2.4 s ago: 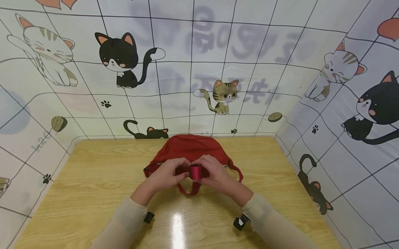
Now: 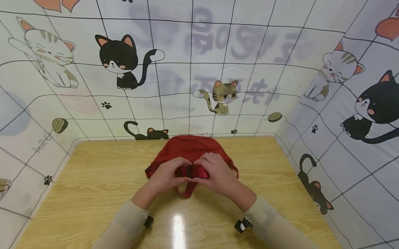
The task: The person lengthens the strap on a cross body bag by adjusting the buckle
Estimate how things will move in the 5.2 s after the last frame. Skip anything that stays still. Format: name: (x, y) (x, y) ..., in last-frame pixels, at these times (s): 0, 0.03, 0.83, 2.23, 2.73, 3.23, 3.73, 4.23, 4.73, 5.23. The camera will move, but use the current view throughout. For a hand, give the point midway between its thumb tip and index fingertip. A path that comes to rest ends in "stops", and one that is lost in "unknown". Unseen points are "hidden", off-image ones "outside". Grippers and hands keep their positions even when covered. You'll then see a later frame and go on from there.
left hand: (193, 174) (193, 174) (191, 173) (189, 172) (188, 172) (188, 172) (187, 171) (186, 173) (184, 173) (182, 172)
right hand: (195, 173) (196, 173) (199, 172) (200, 170) (203, 171) (212, 173) (219, 173) (224, 173) (230, 170) (235, 169)

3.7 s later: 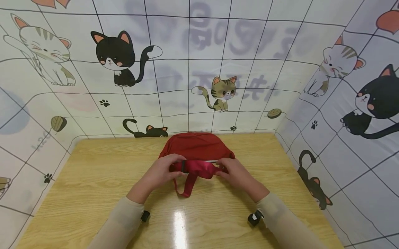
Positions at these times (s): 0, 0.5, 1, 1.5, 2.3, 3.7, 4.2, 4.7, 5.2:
right hand: (219, 170) (223, 170) (229, 167) (234, 166) (208, 168) (203, 168) (203, 171) (216, 171) (203, 169)

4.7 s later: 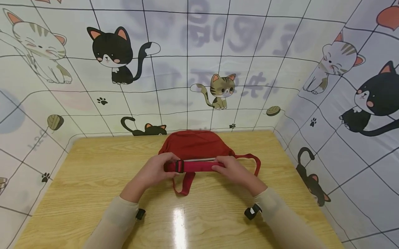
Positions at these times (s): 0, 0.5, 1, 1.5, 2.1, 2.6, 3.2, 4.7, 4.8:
right hand: (215, 169) (202, 167) (187, 169) (191, 168) (189, 170) stops

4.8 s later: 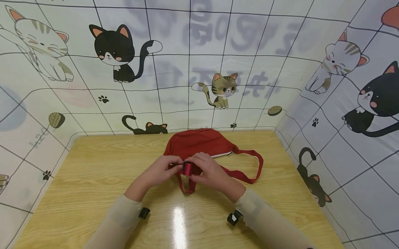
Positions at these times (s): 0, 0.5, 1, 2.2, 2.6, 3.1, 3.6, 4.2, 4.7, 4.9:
right hand: (189, 169) (190, 169) (189, 169) (190, 170) (187, 169) (190, 166) (198, 166) (202, 173) (207, 175) (212, 174)

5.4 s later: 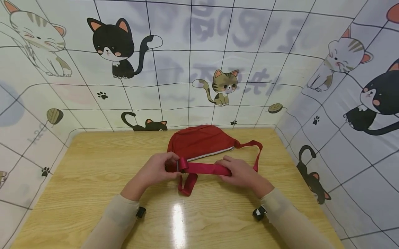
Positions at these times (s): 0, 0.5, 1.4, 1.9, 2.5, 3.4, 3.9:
left hand: (182, 169) (177, 168) (183, 169) (184, 168) (165, 161) (169, 171) (165, 168)
right hand: (219, 171) (230, 169) (198, 166) (183, 168) (185, 169) stops

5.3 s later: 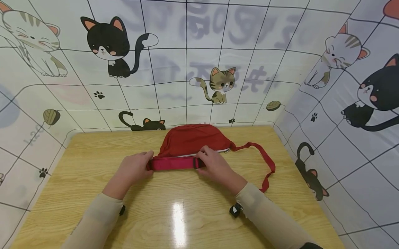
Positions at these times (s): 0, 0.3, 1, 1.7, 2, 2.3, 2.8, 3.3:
left hand: (153, 168) (152, 168) (151, 166) (151, 161) (149, 159) (153, 161) (152, 164) (149, 164)

